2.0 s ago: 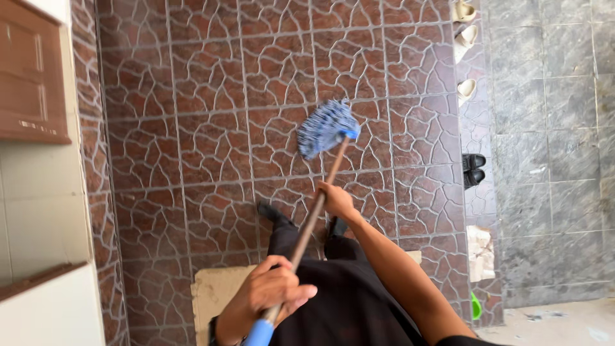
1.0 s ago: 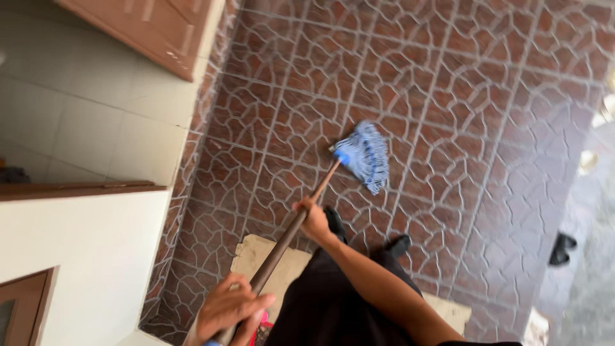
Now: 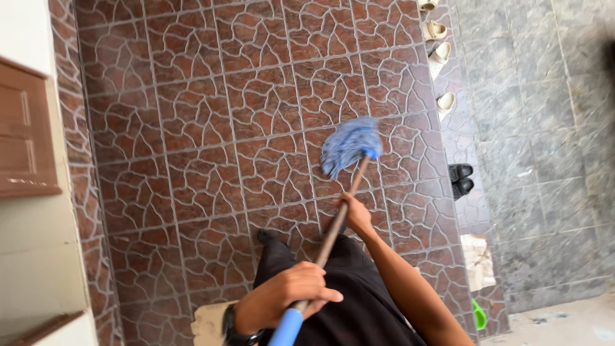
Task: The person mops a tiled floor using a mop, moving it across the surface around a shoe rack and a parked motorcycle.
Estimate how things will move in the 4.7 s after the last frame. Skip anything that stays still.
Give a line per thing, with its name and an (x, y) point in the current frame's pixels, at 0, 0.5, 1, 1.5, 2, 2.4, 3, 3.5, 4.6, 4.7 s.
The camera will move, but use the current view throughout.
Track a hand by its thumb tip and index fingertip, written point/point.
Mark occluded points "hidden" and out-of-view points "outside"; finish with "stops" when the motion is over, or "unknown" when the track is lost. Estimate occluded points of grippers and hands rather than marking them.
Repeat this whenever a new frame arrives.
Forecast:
blue string mop with brown handle: (348, 198) (317, 181) (191, 198) (245, 177) (353, 129) (283, 120) (170, 164) (251, 109) (208, 58) (187, 69)
left hand: (324, 302)/(338, 298) (282, 270)/(292, 268) (177, 333)/(184, 313) (232, 284)/(233, 282) (336, 209)/(341, 202) (233, 189)/(241, 182) (162, 272)/(160, 255) (224, 194)/(229, 182) (174, 107)/(174, 91) (164, 126)/(165, 108)
right hand: (337, 210)/(336, 204) (305, 186)/(312, 190) (213, 213)/(208, 206) (253, 200)/(254, 194) (339, 146)/(345, 150) (281, 138)/(287, 140) (196, 190)/(197, 186) (267, 141)/(267, 132) (226, 95)/(232, 95) (213, 107)/(212, 102)

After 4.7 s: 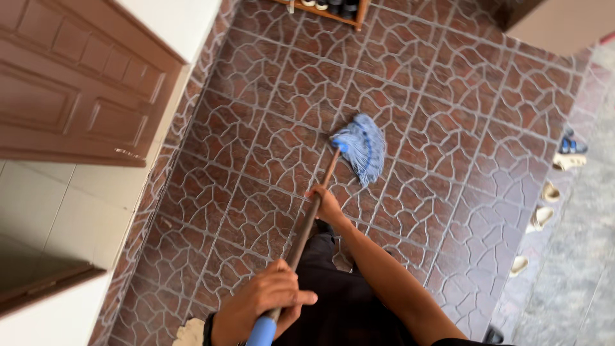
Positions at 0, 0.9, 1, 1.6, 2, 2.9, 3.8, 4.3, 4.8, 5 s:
blue string mop with brown handle: (321, 190) (443, 192) (459, 203) (414, 171) (331, 154) (492, 140) (403, 91) (399, 98) (503, 100) (511, 114)
left hand: (299, 303)/(312, 300) (429, 281)/(447, 287) (447, 281)/(470, 283) (404, 228)/(431, 231) (330, 255)/(347, 243) (512, 208)/(538, 207) (419, 133)/(443, 114) (410, 140)/(425, 124) (518, 120)/(536, 108) (530, 101)/(546, 86)
right hand: (311, 197)/(313, 193) (403, 202)/(407, 200) (416, 203)/(419, 206) (378, 177)/(379, 180) (315, 174)/(316, 168) (441, 166)/(443, 160) (369, 123)/(373, 119) (367, 132)/(368, 129) (448, 130)/(454, 124) (457, 134)/(461, 134)

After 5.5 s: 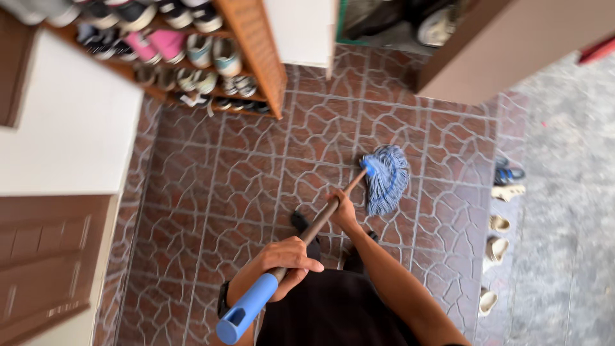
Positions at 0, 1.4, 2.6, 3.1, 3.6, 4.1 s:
blue string mop with brown handle: (340, 197) (413, 185) (287, 144) (396, 130) (405, 134) (323, 91)
left hand: (308, 269)/(318, 269) (393, 228)/(402, 224) (277, 214)/(283, 207) (396, 200)/(411, 195) (393, 176)/(404, 172) (318, 144)/(325, 131)
right hand: (327, 199)/(330, 197) (388, 191)/(393, 185) (281, 173)/(287, 170) (376, 162)/(375, 155) (379, 155)/(382, 153) (317, 120)/(317, 113)

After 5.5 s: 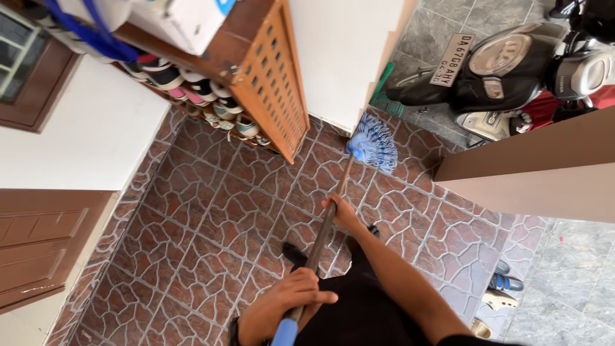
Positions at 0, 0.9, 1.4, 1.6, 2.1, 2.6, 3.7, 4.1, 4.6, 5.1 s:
blue string mop with brown handle: (337, 197) (284, 259) (227, 281) (240, 301) (312, 339) (217, 325) outside outside outside outside
left hand: (322, 304)/(335, 296) outside outside outside outside outside outside outside outside outside
right hand: (326, 210)/(326, 197) (287, 245)/(293, 243) (243, 279)/(239, 271) (244, 289)/(251, 285) (314, 309)/(320, 309) (234, 302)/(241, 297) outside outside (195, 337)/(202, 333) outside

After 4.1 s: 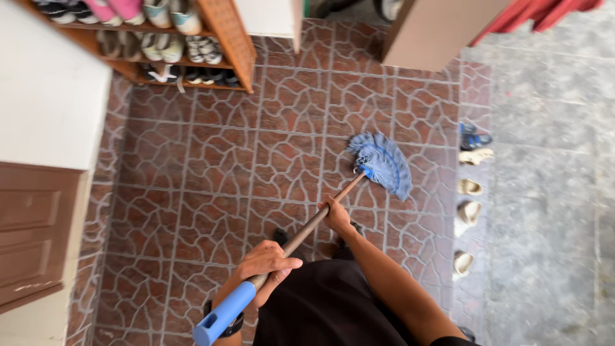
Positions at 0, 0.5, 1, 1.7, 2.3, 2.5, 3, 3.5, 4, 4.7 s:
blue string mop with brown handle: (332, 204) (219, 209) (217, 229) (305, 249) (203, 271) (165, 298) (259, 286) (292, 304) (176, 345) outside
left hand: (290, 267)/(300, 262) (165, 325)/(166, 313) outside/(166, 345) (244, 335)/(250, 332) outside outside outside outside outside outside
right hand: (319, 205)/(322, 197) (234, 211)/(239, 206) (228, 238)/(234, 234) (304, 243)/(307, 239) (221, 261)/(220, 255) (183, 292)/(190, 287) (266, 276)/(267, 270) (294, 277)/(300, 278) (200, 311)/(204, 306) (246, 343)/(247, 336)

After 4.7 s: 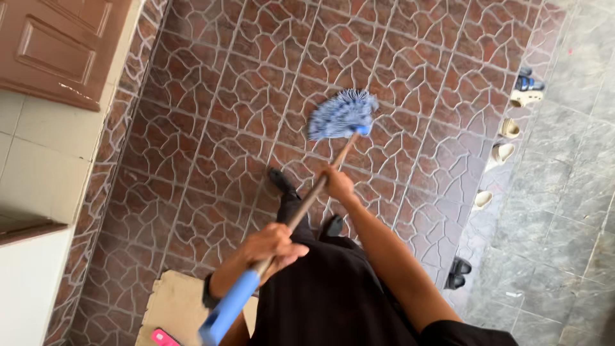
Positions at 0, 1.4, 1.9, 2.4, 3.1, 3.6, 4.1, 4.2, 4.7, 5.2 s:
blue string mop with brown handle: (330, 172) (234, 238) (330, 255) (325, 276) (235, 299) (329, 306) outside outside (415, 317) (375, 282)
left hand: (296, 258)/(292, 257) outside outside outside outside outside outside outside outside outside
right hand: (321, 182)/(322, 176) (241, 240)/(240, 237) (318, 248)/(321, 244) (310, 260)/(316, 260) (227, 289)/(235, 287) (305, 293)/(311, 289) (376, 329)/(377, 332) (381, 327)/(381, 331) (385, 281)/(382, 285) (336, 252)/(339, 252)

